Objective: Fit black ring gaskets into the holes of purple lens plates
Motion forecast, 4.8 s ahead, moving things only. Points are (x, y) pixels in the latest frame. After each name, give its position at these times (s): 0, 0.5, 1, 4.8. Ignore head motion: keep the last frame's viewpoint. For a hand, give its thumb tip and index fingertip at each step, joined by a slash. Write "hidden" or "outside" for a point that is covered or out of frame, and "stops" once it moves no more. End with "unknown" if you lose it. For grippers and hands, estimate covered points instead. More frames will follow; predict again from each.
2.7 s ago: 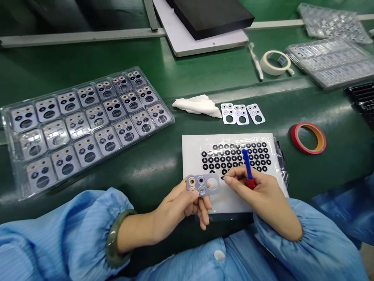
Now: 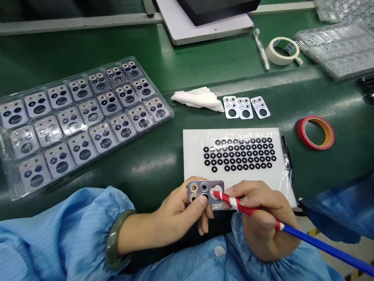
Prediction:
blue and red pen tool: (283, 227) (269, 231) (271, 226) hidden
right hand: (261, 215)/(241, 206) (238, 214)/(229, 210) (238, 205)/(230, 209) unknown

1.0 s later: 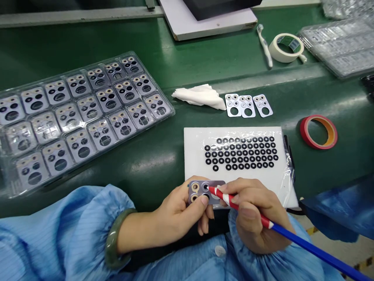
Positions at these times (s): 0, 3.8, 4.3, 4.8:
blue and red pen tool: (275, 227) hidden hidden (299, 216)

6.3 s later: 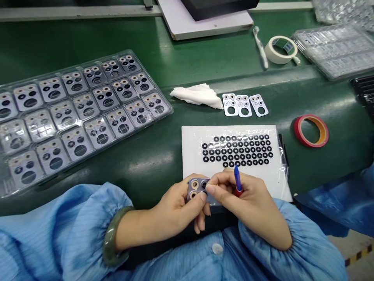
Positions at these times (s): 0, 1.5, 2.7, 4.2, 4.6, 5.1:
purple lens plate: (204, 192) (204, 191) (72, 104) hidden hidden hidden
purple lens plate: (259, 105) (259, 105) (255, 107) (219, 175) stops
blue and red pen tool: (238, 181) (246, 187) (273, 96) (251, 149) (253, 161) (238, 163)
left hand: (210, 193)/(208, 194) (203, 188)/(202, 189) (74, 105)/(67, 98) (229, 176)/(216, 176) (222, 176)/(216, 178) (214, 178)/(227, 176)
right hand: (209, 186)/(211, 194) (218, 186)/(215, 191) (258, 110)/(259, 116) (228, 165)/(233, 172) (240, 163)/(238, 161) (232, 164)/(230, 161)

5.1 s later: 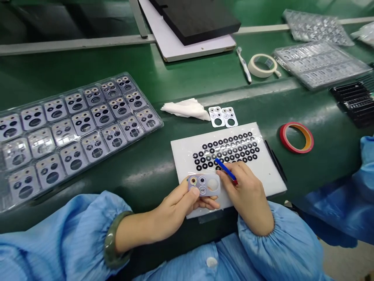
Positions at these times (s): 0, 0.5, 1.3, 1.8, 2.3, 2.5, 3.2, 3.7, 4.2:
blue and red pen tool: (227, 172) (257, 178) (232, 190) (254, 180) (240, 194) (233, 191) (254, 180) (252, 184) (231, 189)
black ring gasket: hidden (224, 175) (203, 188) (219, 183) (205, 192) (203, 189) (218, 183) (215, 185) (202, 188)
right hand: (221, 173)/(220, 170) (226, 177)/(225, 181) (209, 189)/(207, 192) (222, 181)/(221, 185) (211, 191)/(210, 197) (209, 190)/(208, 194) (221, 182)/(220, 184) (218, 184)/(217, 188) (208, 190)/(207, 192)

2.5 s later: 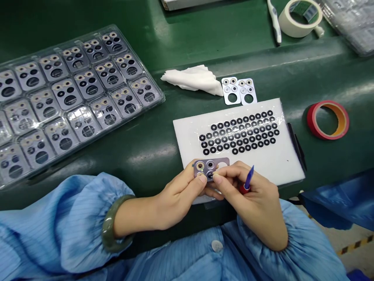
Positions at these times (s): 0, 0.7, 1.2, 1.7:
blue and red pen tool: (248, 181) (278, 170) (275, 174) (245, 178)
black ring gasket: (210, 176) (229, 171) (226, 173) (210, 175)
right hand: (218, 177)/(217, 182) (233, 169)/(232, 172) (229, 172)/(228, 176) (216, 177)/(215, 180)

